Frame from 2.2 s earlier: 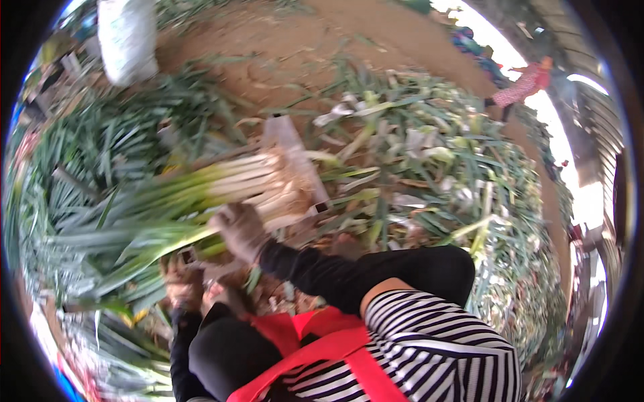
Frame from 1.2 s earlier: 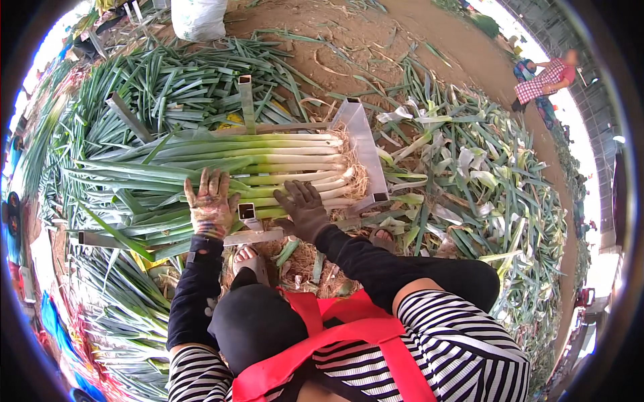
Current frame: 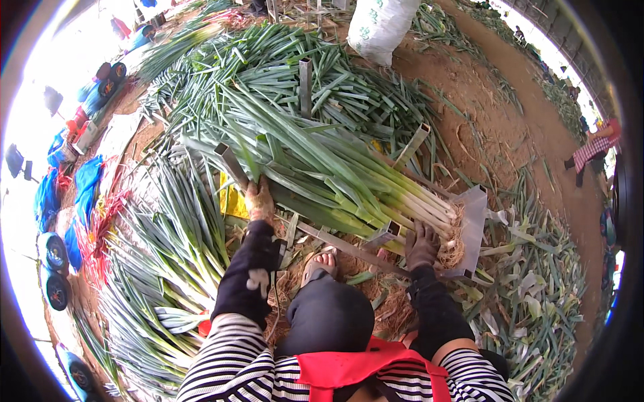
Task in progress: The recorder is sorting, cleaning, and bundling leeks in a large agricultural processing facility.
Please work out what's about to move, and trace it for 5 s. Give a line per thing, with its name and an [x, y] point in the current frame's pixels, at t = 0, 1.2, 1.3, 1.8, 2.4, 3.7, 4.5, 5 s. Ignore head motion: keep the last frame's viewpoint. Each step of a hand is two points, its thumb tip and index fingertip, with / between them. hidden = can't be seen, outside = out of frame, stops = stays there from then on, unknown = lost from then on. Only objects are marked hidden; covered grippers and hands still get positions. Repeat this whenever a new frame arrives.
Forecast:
small green leaf piece: hidden [208, 109] [193, 75] hidden hidden hidden hidden hidden
left hand: [263, 173]/[261, 173] [219, 104]/[212, 105] [214, 75]/[205, 81] [285, 179]/[279, 169] [278, 117]/[283, 108] [266, 179]/[263, 176] [249, 138]/[248, 131] [256, 148]/[252, 142]
right hand: [409, 233]/[418, 220] [396, 229]/[405, 217] [405, 231]/[415, 220] stops

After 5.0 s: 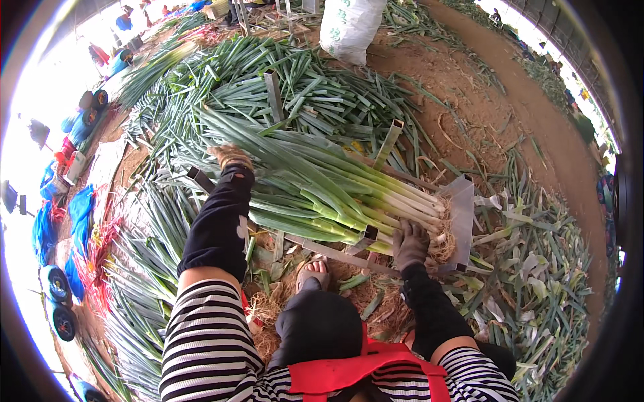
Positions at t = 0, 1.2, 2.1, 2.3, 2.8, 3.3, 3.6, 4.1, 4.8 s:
left hand: [244, 162]/[239, 156] [319, 196]/[313, 187] [323, 192]/[320, 184] [333, 206]/[333, 193] [355, 215]/[355, 199] [359, 216]/[357, 203] [368, 212]/[365, 205] [370, 211]/[369, 202] [380, 209]/[382, 193]
right hand: [395, 230]/[404, 219] [388, 231]/[399, 218] [405, 225]/[417, 218] [416, 226]/[430, 219] [433, 225]/[440, 221] [440, 233]/[441, 230] [453, 230]/[455, 228] [448, 231]/[452, 225] [435, 223]/[441, 209]

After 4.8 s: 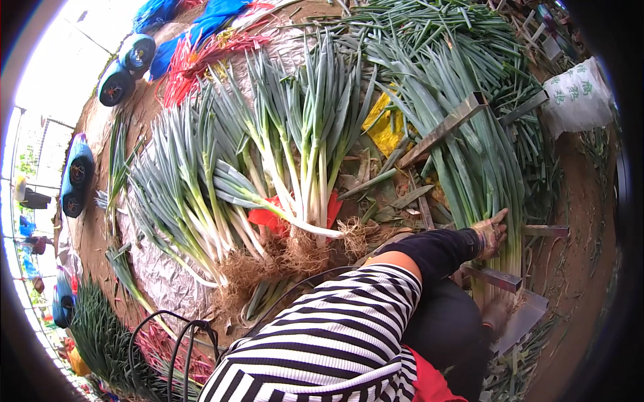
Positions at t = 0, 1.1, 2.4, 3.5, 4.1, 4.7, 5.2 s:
leek with a curved white stem: [270, 207] [268, 215] [465, 277] [496, 241] [469, 228] [482, 242] [494, 271]
left hand: [491, 252]/[499, 242] [271, 214]/[275, 199] [426, 227]/[443, 211] [466, 207]/[485, 206] [475, 123]/[487, 113] [505, 167]/[505, 153] [447, 213]/[459, 209]
right hand: [495, 297]/[506, 292] [482, 281]/[495, 276] [495, 287]/[503, 284] [477, 288]/[486, 285] [475, 292]/[481, 289] [476, 293]/[484, 290] [465, 272]/[476, 259]

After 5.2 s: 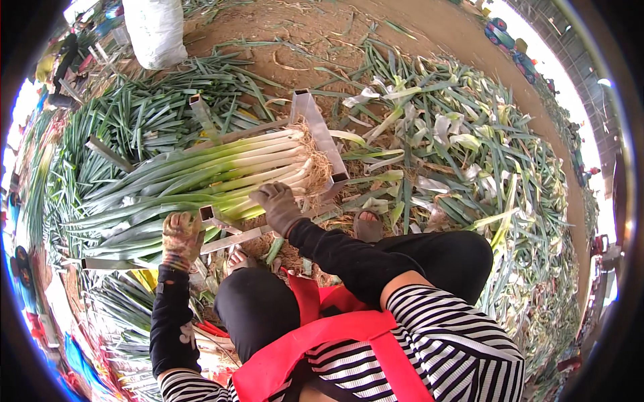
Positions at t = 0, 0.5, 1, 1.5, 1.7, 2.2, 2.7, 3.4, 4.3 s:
leek with a curved white stem: [229, 210] [234, 213] [245, 207] hidden hidden hidden hidden hidden hidden
pair of leeks: hidden hidden hidden hidden [190, 331] [190, 331] [192, 337] [172, 308] [156, 299]
left hand: [203, 233]/[196, 223] [226, 227]/[224, 207] [234, 218]/[231, 200] [230, 260]/[225, 245] [208, 322]/[201, 318] [206, 326]/[194, 343] [180, 342]/[188, 326] [187, 292]/[183, 287] [168, 284]/[160, 268]
right hand: [266, 205]/[253, 194] [297, 200]/[284, 185] [280, 207]/[279, 172] [269, 202]/[267, 180] [271, 195]/[273, 172] [278, 192]/[280, 162] [278, 193]/[279, 162] [235, 148]/[230, 139] [217, 258]/[195, 245]

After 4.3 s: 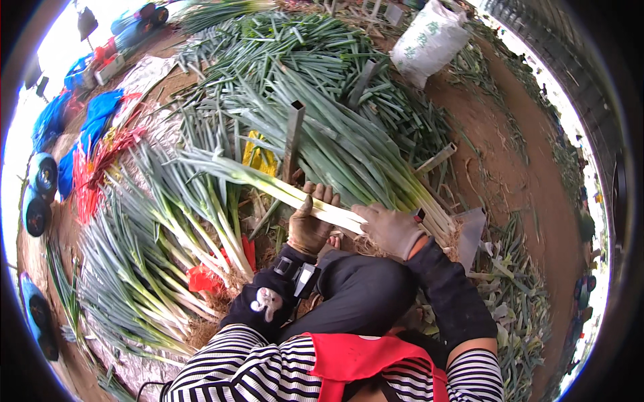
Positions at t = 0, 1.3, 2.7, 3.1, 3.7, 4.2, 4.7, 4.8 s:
pair of leeks: [280, 190] [418, 176] [416, 202] [419, 203] [426, 197] stops
left hand: [308, 197]/[311, 182] [381, 126]/[383, 133] [381, 193]/[374, 174] [385, 192]/[383, 179] [372, 197]/[388, 167] [372, 169]/[381, 166] [323, 120]/[327, 114] [355, 130]/[355, 123]
right hand: [364, 232]/[359, 207] [450, 226]/[452, 219] [398, 222]/[407, 211] [412, 217]/[417, 224] [405, 230]/[421, 222] [410, 229]/[422, 222] stops

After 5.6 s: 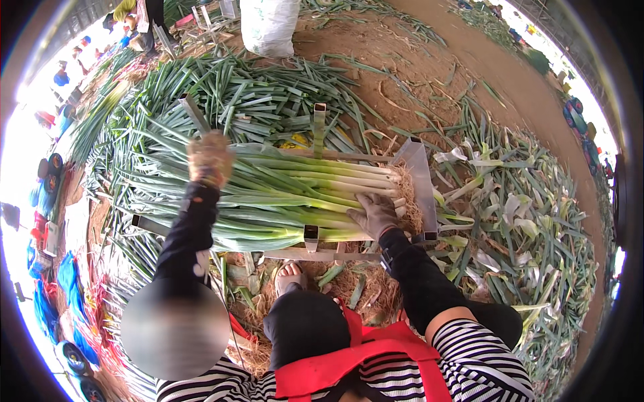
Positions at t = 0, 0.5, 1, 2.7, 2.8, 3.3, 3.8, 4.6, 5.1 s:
long straight leek: hidden hidden hidden [200, 254] [180, 255] [158, 258] [218, 162] [264, 198] [282, 210]
left hand: [227, 149]/[224, 140] [304, 185]/[301, 176] [306, 188]/[297, 172] [207, 251]/[211, 245] [222, 222]/[227, 213] [132, 249]/[153, 189] [157, 144]/[197, 111] [196, 178]/[202, 177] [247, 204]/[242, 227]
right hand: [350, 211]/[360, 192] [352, 210]/[363, 193] [364, 202]/[368, 189] [354, 194]/[348, 174] [314, 267]/[296, 222] [502, 226]/[500, 193] [416, 192]/[427, 169] [321, 214]/[330, 202] [342, 223]/[346, 209]

